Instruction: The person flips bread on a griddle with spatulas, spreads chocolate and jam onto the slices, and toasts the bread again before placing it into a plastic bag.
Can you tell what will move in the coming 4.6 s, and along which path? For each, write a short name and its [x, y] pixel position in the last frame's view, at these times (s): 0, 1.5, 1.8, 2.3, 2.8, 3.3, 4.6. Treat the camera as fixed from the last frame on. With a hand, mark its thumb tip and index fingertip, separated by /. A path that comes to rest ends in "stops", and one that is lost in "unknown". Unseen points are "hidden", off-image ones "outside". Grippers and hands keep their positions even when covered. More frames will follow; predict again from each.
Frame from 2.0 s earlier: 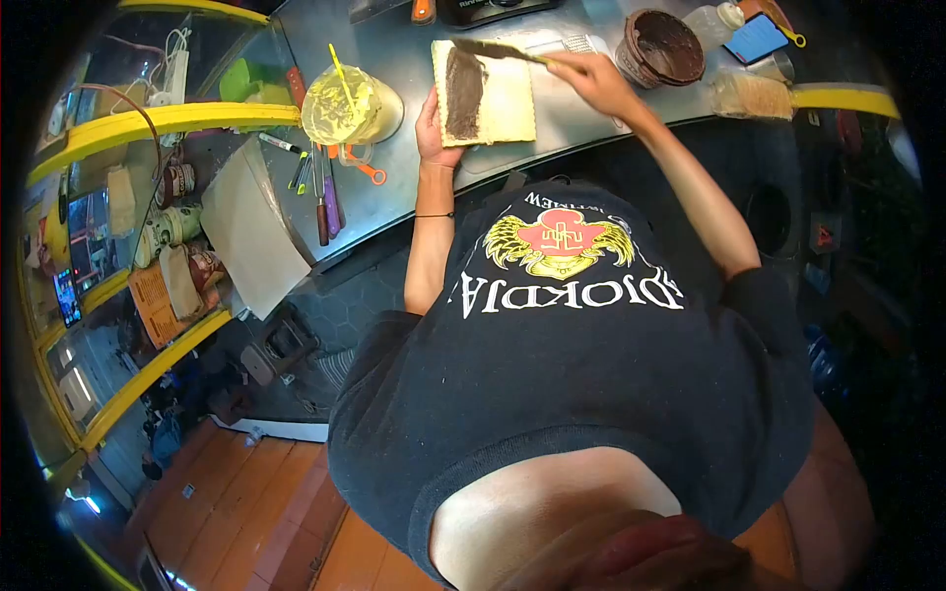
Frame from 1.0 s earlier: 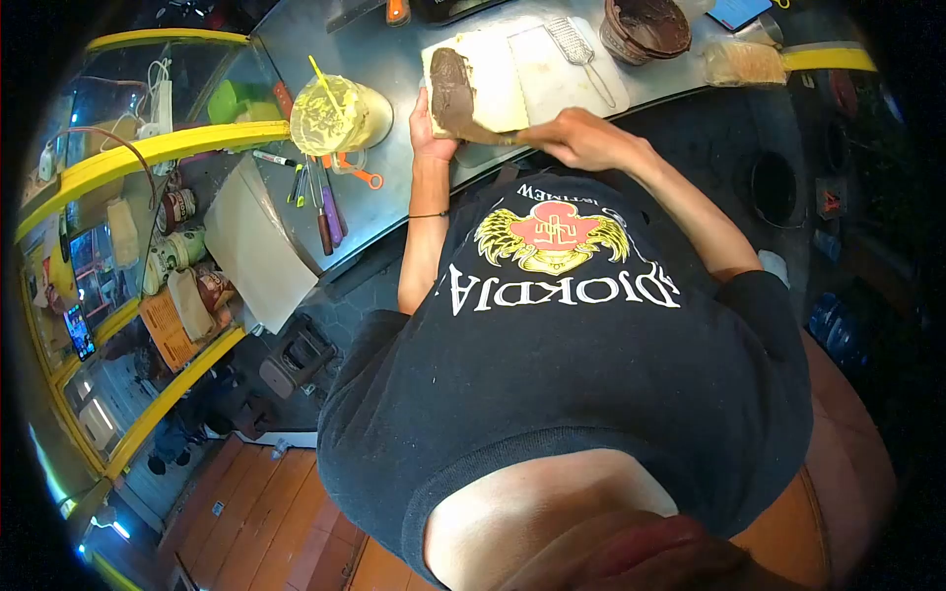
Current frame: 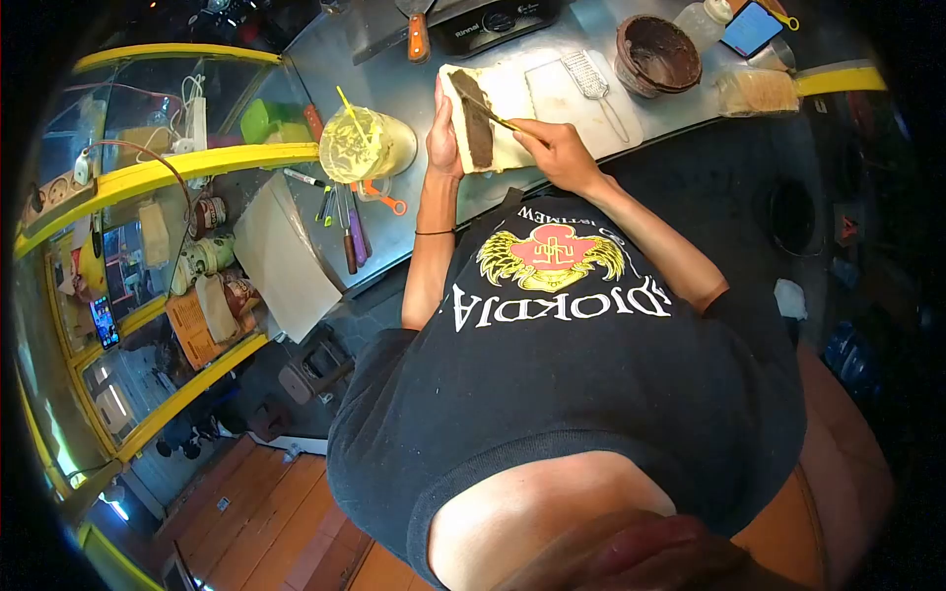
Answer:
pale untoasted bread loaf: [486, 115] [491, 122] [492, 120] [499, 128] [500, 121] [493, 120] [510, 120]
chocolate-coated yellow spatula: [495, 118] [526, 169] [514, 174] [524, 83] [547, 86] [532, 148] [700, 88]
left hand: [444, 95]/[449, 70] [438, 116]/[465, 102] [439, 112]/[467, 100] [470, 94]/[474, 68] [467, 90]/[463, 67] [443, 116]/[467, 101] [466, 93]/[485, 73]
right hand: [521, 132]/[512, 121] [560, 176]/[546, 162] [551, 182]/[533, 172] [539, 109]/[524, 101] [570, 104]/[556, 100] [563, 143]/[549, 134] [714, 119]/[716, 122]

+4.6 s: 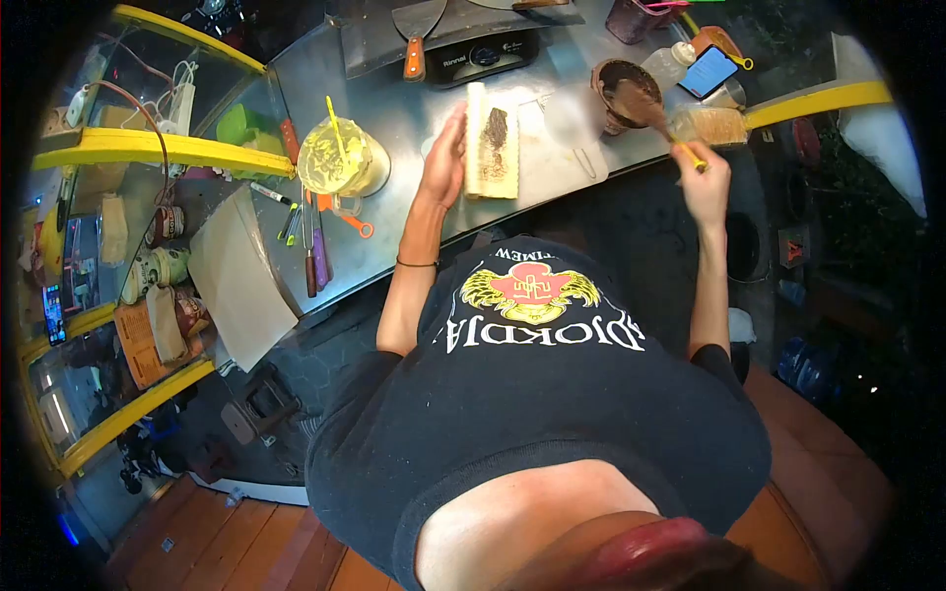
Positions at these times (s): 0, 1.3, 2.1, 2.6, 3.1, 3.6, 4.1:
pale untoasted bread loaf: [492, 145] [489, 143] [489, 143] [489, 143] [498, 118] [486, 136] [468, 140]
chocolate-coated yellow spatula: [661, 123] hidden hidden hidden [642, 116] stops
metal scraper with orange wooden handle: [415, 44] [415, 44] outside outside [402, 48] stops
metal scraper with dark handle: [520, 4] [523, 1] outside outside [523, 1] stops
left hand: [455, 115]/[471, 101] [409, 84]/[423, 87] outside outside/[385, 9] [520, 138]/[492, 97] [482, 118]/[479, 102] [456, 112]/[449, 115]
right hand: [673, 147]/[675, 150] outside outside outside [664, 75]/[675, 84] [721, 14]/[714, 9] outside

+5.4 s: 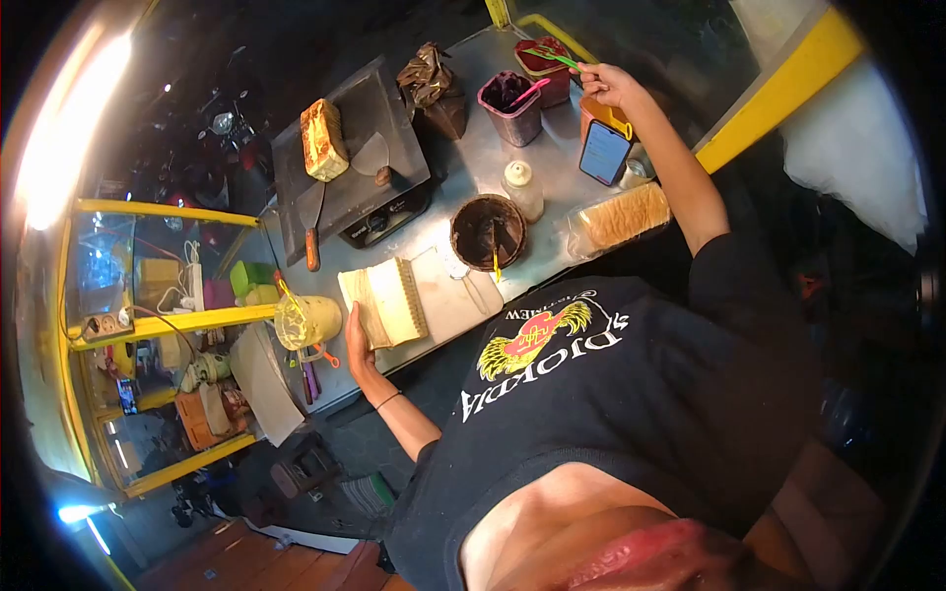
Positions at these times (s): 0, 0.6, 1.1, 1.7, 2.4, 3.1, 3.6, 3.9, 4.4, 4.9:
pale untoasted bread loaf: [384, 303] [378, 305] [368, 317] [371, 315] [385, 304] [384, 304] [384, 306] [383, 305] [379, 309] [374, 314]
green jam spatula: [557, 58] [386, 280] [383, 294] [396, 356] [404, 350] [541, 56] [554, 56] [504, 87] [392, 358] [400, 332]
left hand: [354, 299]/[366, 296] [343, 302]/[358, 287] [340, 309]/[345, 285] [342, 308]/[347, 288] [354, 305]/[365, 285] [347, 309]/[359, 294] [345, 306]/[355, 291] [347, 308]/[359, 294] [347, 311]/[357, 294] [343, 311]/[350, 288]
right hand: [577, 59]/[569, 66] [409, 282]/[413, 281] [401, 308]/[399, 296] [417, 363]/[404, 356] [429, 354]/[418, 344] [551, 49]/[551, 46] [571, 54]/[563, 60] [529, 88]/[521, 99] [415, 369]/[409, 359] [413, 338]/[417, 328]

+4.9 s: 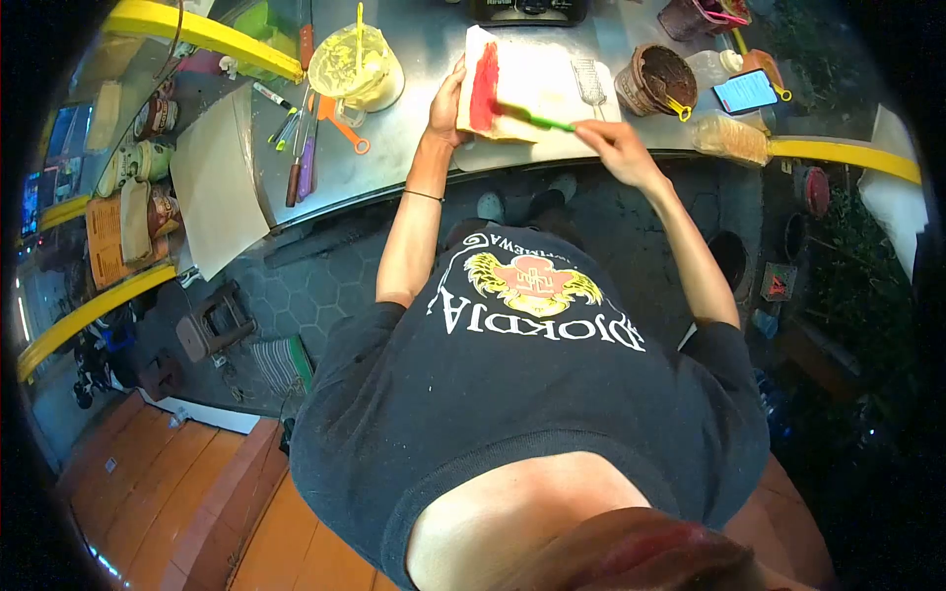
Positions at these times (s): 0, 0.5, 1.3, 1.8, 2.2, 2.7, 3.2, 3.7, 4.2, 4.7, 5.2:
pale untoasted bread loaf: [500, 87] [501, 86] [495, 91] [494, 92] [495, 90] [496, 89] [520, 84] [494, 94] stops
green jam spatula: [538, 120] [538, 74] [526, 110] [505, 152] [539, 120] [562, 88] [777, 11] [765, 17] [754, 23] stops
left hand: [463, 63]/[481, 44] [473, 55]/[479, 36] [453, 73]/[480, 62] [458, 71]/[487, 62] [459, 62]/[487, 53] [460, 52]/[485, 43] [544, 98]/[521, 44] [454, 79]/[435, 76] outside outside outside
right hand: [580, 129]/[573, 123] [563, 95]/[557, 93] [566, 132]/[558, 123] [544, 176]/[536, 163] [577, 146]/[570, 137] [606, 106]/[588, 114] [792, 19]/[784, 21] outside outside outside outside

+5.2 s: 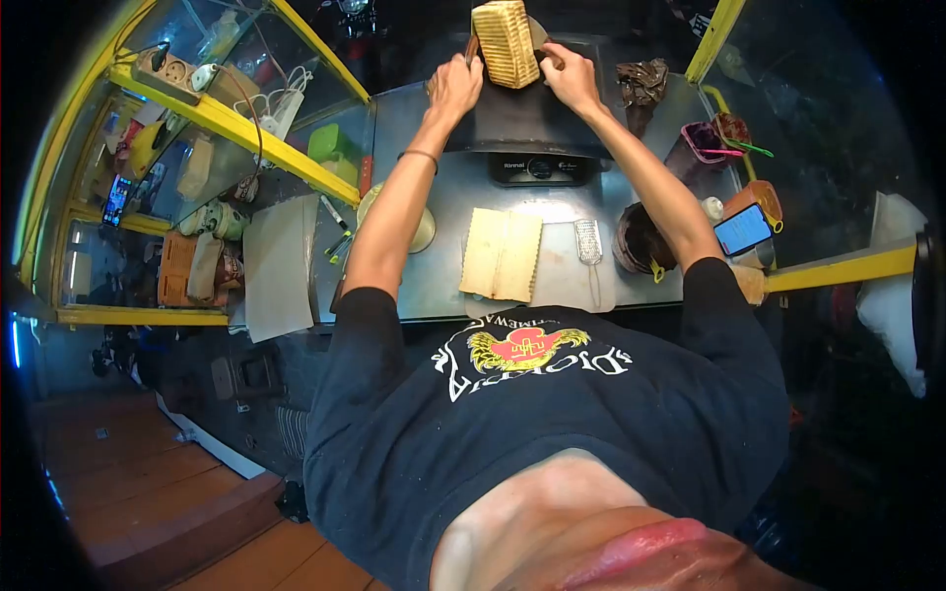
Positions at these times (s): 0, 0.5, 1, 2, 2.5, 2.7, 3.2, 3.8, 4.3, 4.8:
golden toasted bread loaf: [506, 44] [511, 44] [557, 37] [535, 58] [541, 80] [534, 71] [445, 89] [284, 254] [272, 260] [272, 260]
metal scraper with orange wooden handle: [471, 49] [462, 63] [551, 72] [532, 97] [456, 85] [415, 145] [288, 306] [250, 363] [253, 307] [483, 155]
metal scraper with dark handle: [544, 47] [566, 70] [592, 71] [573, 94] [580, 109] [563, 94] [483, 103] [295, 273] [353, 232] [560, 133]
left hand: [478, 53]/[463, 63] [479, 59]/[465, 78] [565, 84]/[549, 93] [551, 113]/[532, 122] [438, 93]/[449, 108] [393, 170]/[413, 172] [276, 340]/[297, 338] [245, 386]/[260, 383] [241, 340]/[258, 340] [466, 162]/[489, 176]
right hand: [546, 54]/[543, 42] [574, 74]/[573, 63] [591, 78]/[593, 68] [576, 109]/[574, 96] [602, 88]/[594, 92] [582, 81]/[571, 80] [500, 80]/[488, 83] [285, 262]/[286, 264] [344, 227]/[342, 222] [564, 126]/[563, 127]

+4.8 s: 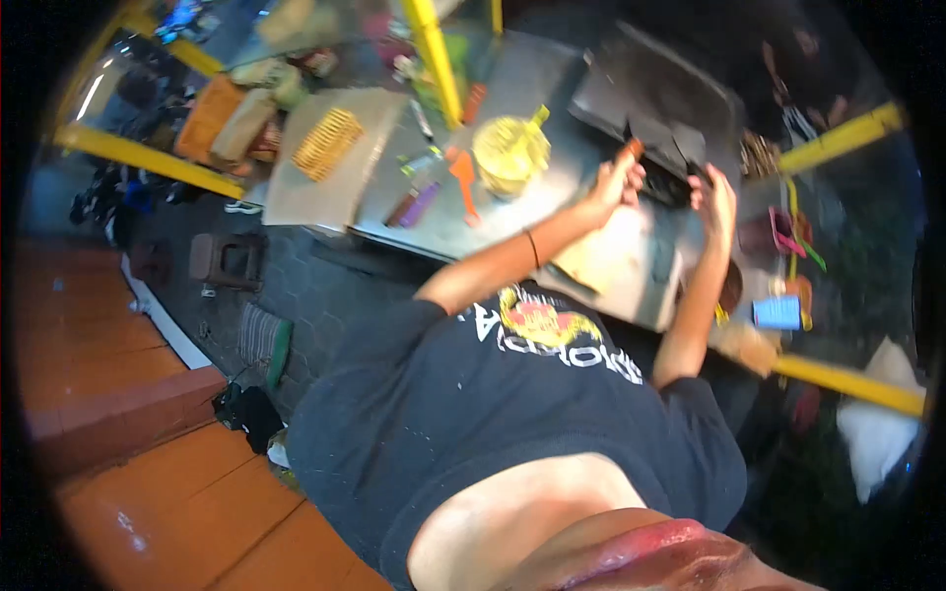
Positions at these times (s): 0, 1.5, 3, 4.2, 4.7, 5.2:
yellow butter spatula: [529, 130] [518, 166] [612, 230] [613, 274] [624, 272] [604, 308]
left hand: [629, 147]/[638, 169] [507, 197]/[478, 157] [552, 264]/[562, 235] [573, 277]/[565, 218] [573, 277]/[564, 220] [569, 274]/[561, 212]
right hand: [711, 165]/[704, 162] [531, 157]/[526, 166] [635, 246]/[628, 239] [644, 292]/[636, 286] [635, 306]/[635, 291] [615, 331]/[605, 334]

